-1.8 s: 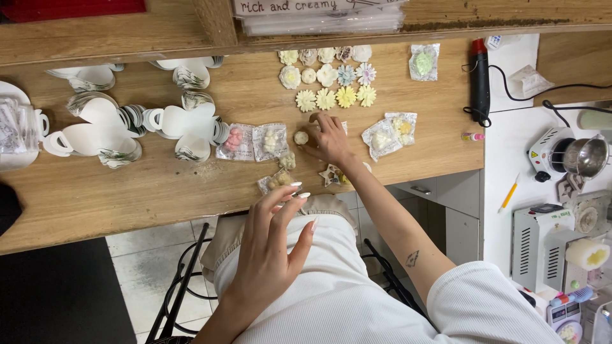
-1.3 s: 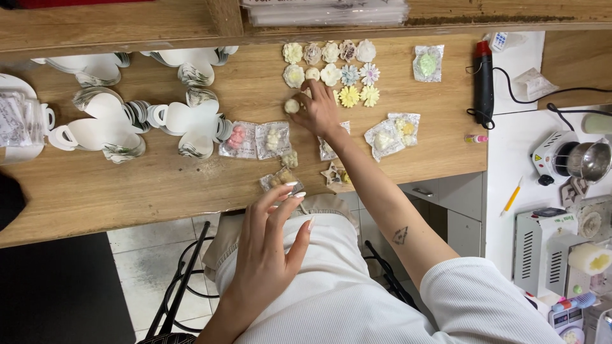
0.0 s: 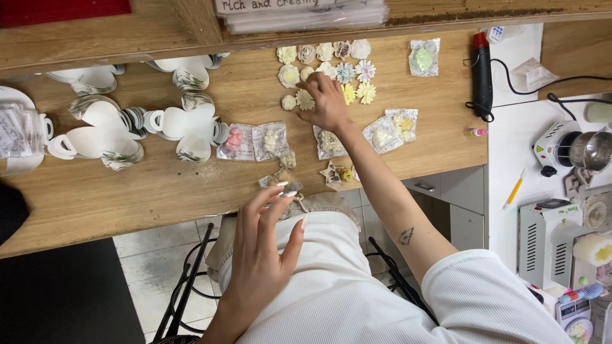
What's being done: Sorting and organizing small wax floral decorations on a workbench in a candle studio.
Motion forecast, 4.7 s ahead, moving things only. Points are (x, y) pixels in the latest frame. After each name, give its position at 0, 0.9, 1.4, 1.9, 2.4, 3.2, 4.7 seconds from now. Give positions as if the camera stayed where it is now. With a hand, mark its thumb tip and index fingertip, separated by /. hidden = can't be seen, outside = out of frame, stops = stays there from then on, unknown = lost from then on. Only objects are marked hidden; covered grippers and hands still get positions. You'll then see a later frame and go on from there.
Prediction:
pale yellow wax daisy: (366, 93) (384, 97) (384, 93) (377, 95) (368, 97) (360, 95) (360, 95)
left hand: (302, 225)/(288, 195) (382, 194)/(375, 168) (405, 192)/(399, 166) (397, 194)/(391, 168) (376, 191)/(372, 166) (309, 159)/(303, 138) (333, 127)/(339, 100)
right hand: (301, 116)/(300, 88) (369, 108)/(355, 92) (360, 116)/(362, 91) (360, 114)/(364, 89) stops

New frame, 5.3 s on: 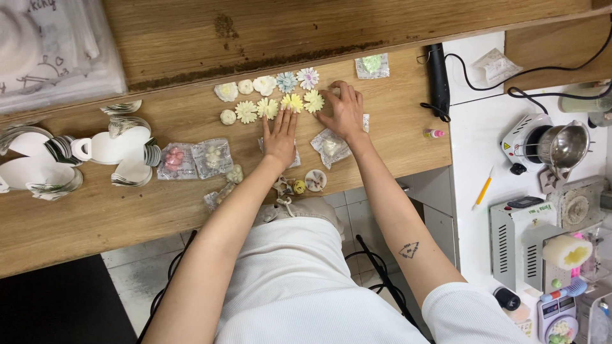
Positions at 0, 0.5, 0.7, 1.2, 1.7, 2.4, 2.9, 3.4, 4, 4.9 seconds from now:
left hand: (289, 144)/(294, 110) (285, 143)/(290, 109) (289, 144)/(274, 112) (294, 139)/(276, 111) (283, 140)/(258, 113) (258, 127)/(212, 115) (263, 130)/(217, 111) (258, 133)/(213, 102) (255, 146)/(246, 130) (256, 145)/(246, 124)
right hand: (318, 115)/(321, 92) (317, 117)/(321, 91) (315, 118)/(321, 87) (309, 120)/(318, 90) (306, 118)/(312, 89) (309, 122)/(314, 94) (309, 124)/(313, 98) (322, 133)/(326, 109) (295, 140)/(291, 129) (266, 146)/(264, 126)

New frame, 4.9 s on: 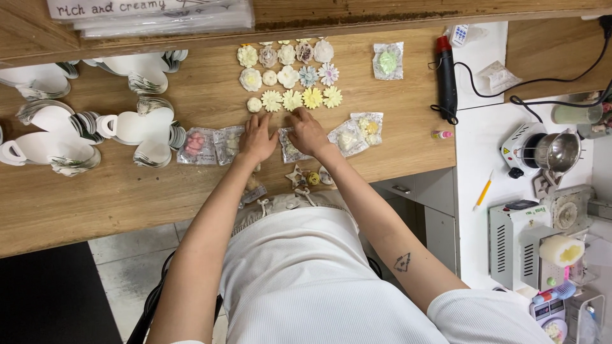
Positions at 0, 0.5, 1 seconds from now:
left hand: (278, 134)/(269, 114) (275, 131)/(264, 112) (254, 149)/(248, 138)
right hand: (289, 135)/(288, 115) (305, 136)/(303, 120) (385, 133)/(406, 116)

